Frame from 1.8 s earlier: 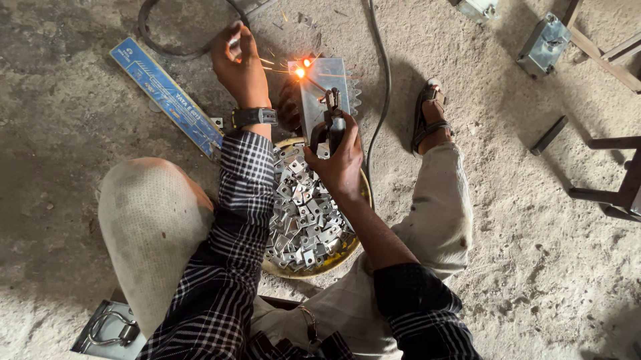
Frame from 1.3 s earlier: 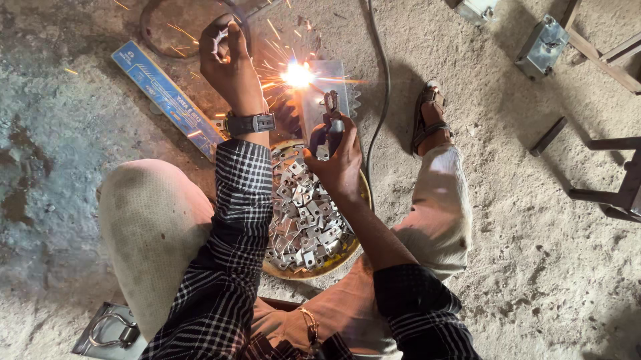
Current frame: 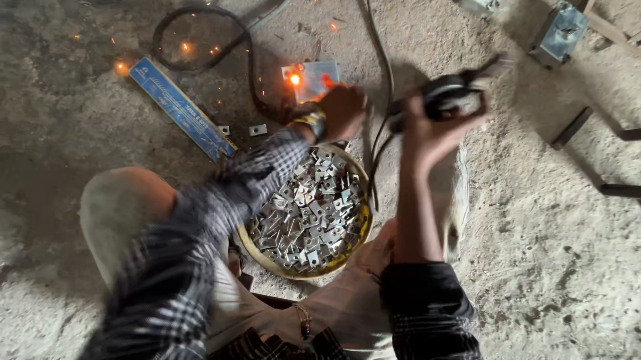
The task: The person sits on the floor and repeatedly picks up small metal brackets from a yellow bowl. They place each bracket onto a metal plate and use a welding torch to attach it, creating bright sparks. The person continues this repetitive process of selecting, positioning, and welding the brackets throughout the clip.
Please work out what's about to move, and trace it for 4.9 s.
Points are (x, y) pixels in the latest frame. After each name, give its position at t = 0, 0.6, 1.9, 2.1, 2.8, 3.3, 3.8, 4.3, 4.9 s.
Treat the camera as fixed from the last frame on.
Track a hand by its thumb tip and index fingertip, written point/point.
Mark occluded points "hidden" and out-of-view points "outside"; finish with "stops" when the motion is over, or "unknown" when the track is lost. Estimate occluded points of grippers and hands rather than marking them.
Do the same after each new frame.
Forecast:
black welding electrode holder: (446, 95) (512, 95) (452, 98) (451, 96) (371, 100) (339, 106) stops
small metal bracket with hole: (287, 73) (340, 117) (360, 114) (360, 114) hidden hidden hidden hidden hidden
small metal bracket with hole: hidden hidden (293, 164) (282, 142) (302, 77) (294, 69) (295, 73) hidden hidden
left hand: (353, 115)/(361, 104) (329, 77)/(320, 61) (292, 162)/(286, 162) (280, 144)/(276, 144) (292, 84)/(288, 77) (294, 75)/(290, 78) (294, 78)/(293, 80) (294, 84)/(290, 91) (293, 83)/(292, 83)
right hand: (415, 92)/(476, 91) (485, 84)/(549, 94) (435, 86)/(501, 81) (429, 90)/(491, 82) (346, 109)/(395, 85) (315, 123)/(351, 92) (315, 123)/(351, 93) (315, 127)/(347, 92) (314, 126)/(344, 93)

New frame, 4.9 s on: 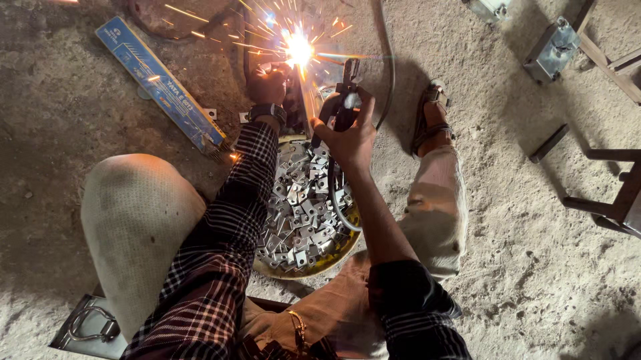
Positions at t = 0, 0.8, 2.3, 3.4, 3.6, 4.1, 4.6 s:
black welding electrode holder: (345, 102) (339, 110) (344, 102) (536, 170) (525, 157) (450, 134) (399, 122)
galvanized metal lock plate: (322, 84) (322, 84) (322, 84) (551, 43) (561, 66) stops
left hand: (282, 66)/(280, 65) (288, 58)/(284, 63) (253, 67)/(250, 68) (483, 22)/outside (405, 58)/(398, 31) outside (79, 350)/(67, 352)
right hand: (315, 120)/(351, 91) (308, 127)/(353, 100) (318, 114)/(363, 90) (551, 152)/(558, 183) (532, 140)/(539, 168) (457, 114)/(453, 115) (419, 126)/(416, 129)

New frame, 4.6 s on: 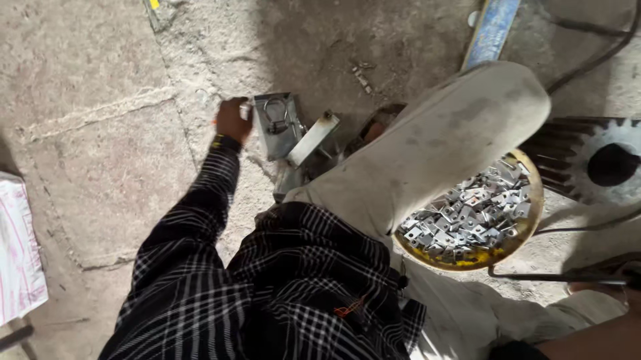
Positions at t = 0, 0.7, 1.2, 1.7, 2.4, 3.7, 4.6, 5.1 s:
black welding electrode holder: (629, 278) outside outside outside outside outside (626, 223) (621, 219)
galvanized metal lock plate: (277, 124) (288, 104) outside outside (603, 194) stops
small metal bracket with hole: hidden hidden hidden hidden hidden (564, 153) (597, 157) (604, 155)
left hand: (251, 105)/(247, 97) (272, 117)/(275, 110) outside (640, 189)/(638, 195) (486, 176)/(490, 172) (555, 153)/(551, 151) (605, 168)/(595, 160) (605, 156)/(591, 151)
right hand: outside/(634, 299) outside outside outside outside outside (592, 199)/outside (582, 197)/(638, 234)

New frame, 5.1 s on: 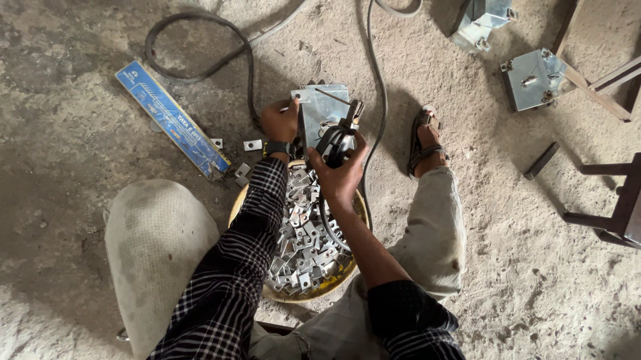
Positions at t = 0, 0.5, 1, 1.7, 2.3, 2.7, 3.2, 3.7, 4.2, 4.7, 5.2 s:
black welding electrode holder: (340, 136) (339, 136) (338, 134) (341, 133) (339, 130) (347, 132) (330, 147) (326, 150) (326, 147) (329, 149) (492, 151)
left hand: (298, 99)/(292, 101) (295, 98)/(290, 100) (296, 94)/(293, 100) (280, 107)/(278, 106) (290, 96)/(284, 98) (292, 93)/(288, 95) (287, 87)/(272, 87) (249, 65)/(233, 58) (248, 68)/(235, 62) (260, 71)/(244, 63) (346, 151)/(353, 134)
right hand: (312, 150)/(355, 132) (310, 150)/(351, 129) (308, 150)/(348, 127) (315, 151)/(345, 127) (310, 148)/(346, 123) (312, 146)/(352, 123) (297, 164)/(343, 142) (293, 166)/(330, 139) (294, 164)/(335, 137) (304, 158)/(342, 134) (471, 136)/(512, 148)

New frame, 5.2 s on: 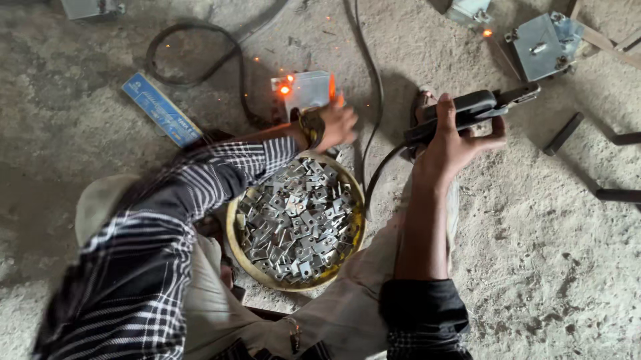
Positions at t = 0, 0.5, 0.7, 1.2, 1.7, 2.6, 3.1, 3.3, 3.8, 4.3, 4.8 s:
black welding electrode holder: (466, 112) (485, 108) (486, 108) (458, 105) (431, 108) (333, 113) (328, 114) (326, 117) (322, 118) stops
galvanized metal lock plate: (309, 96) (307, 103) (314, 113) (311, 105) stops
small metal bracket with hole: (277, 85) (326, 114) (343, 124) (349, 126) (349, 126) hidden hidden hidden hidden hidden hidden
left hand: (340, 138)/(346, 120) (329, 118)/(324, 97) (328, 84)/(304, 77) (279, 148)/(265, 144) (317, 170)/(316, 166) (291, 95)/(287, 98) (291, 94)/(289, 99) (290, 93)/(290, 97) (288, 108)/(287, 103) (292, 98)/(290, 103) (291, 101)/(286, 105)
right hand: (439, 99)/(490, 107) (464, 96)/(511, 104) (463, 95)/(512, 103) (435, 99)/(481, 96) (409, 103)/(455, 97) (308, 131)/(347, 104) (305, 135)/(339, 106) (302, 136)/(334, 106) (300, 138)/(325, 104) stops

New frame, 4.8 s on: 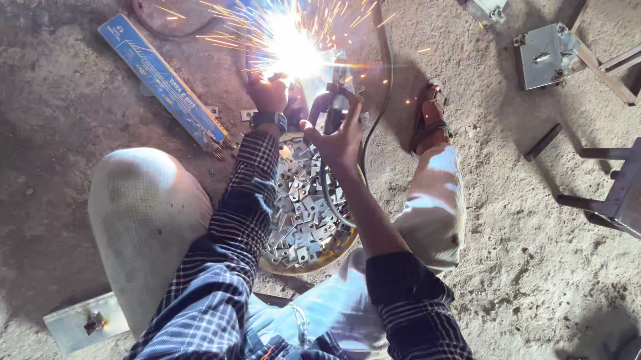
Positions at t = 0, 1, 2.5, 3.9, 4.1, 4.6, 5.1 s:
black welding electrode holder: (334, 108) (322, 115) (423, 98) (481, 148) (450, 140) (426, 111) (420, 107)
galvanized metal lock plate: (324, 90) (324, 90) (320, 84) (562, 42) (562, 42) hidden hidden
left hand: (286, 73)/(280, 76) (235, 62)/(228, 58) (284, 104)/(287, 109) (193, 74)/(189, 47) (58, 195)/(45, 187) outside (159, 325)/(131, 291)
right hand: (306, 122)/(345, 91) (293, 132)/(330, 102) (397, 97)/(445, 97) (485, 134)/(490, 142) (481, 126)/(468, 123) (448, 95)/(439, 94) (449, 94)/(444, 92)

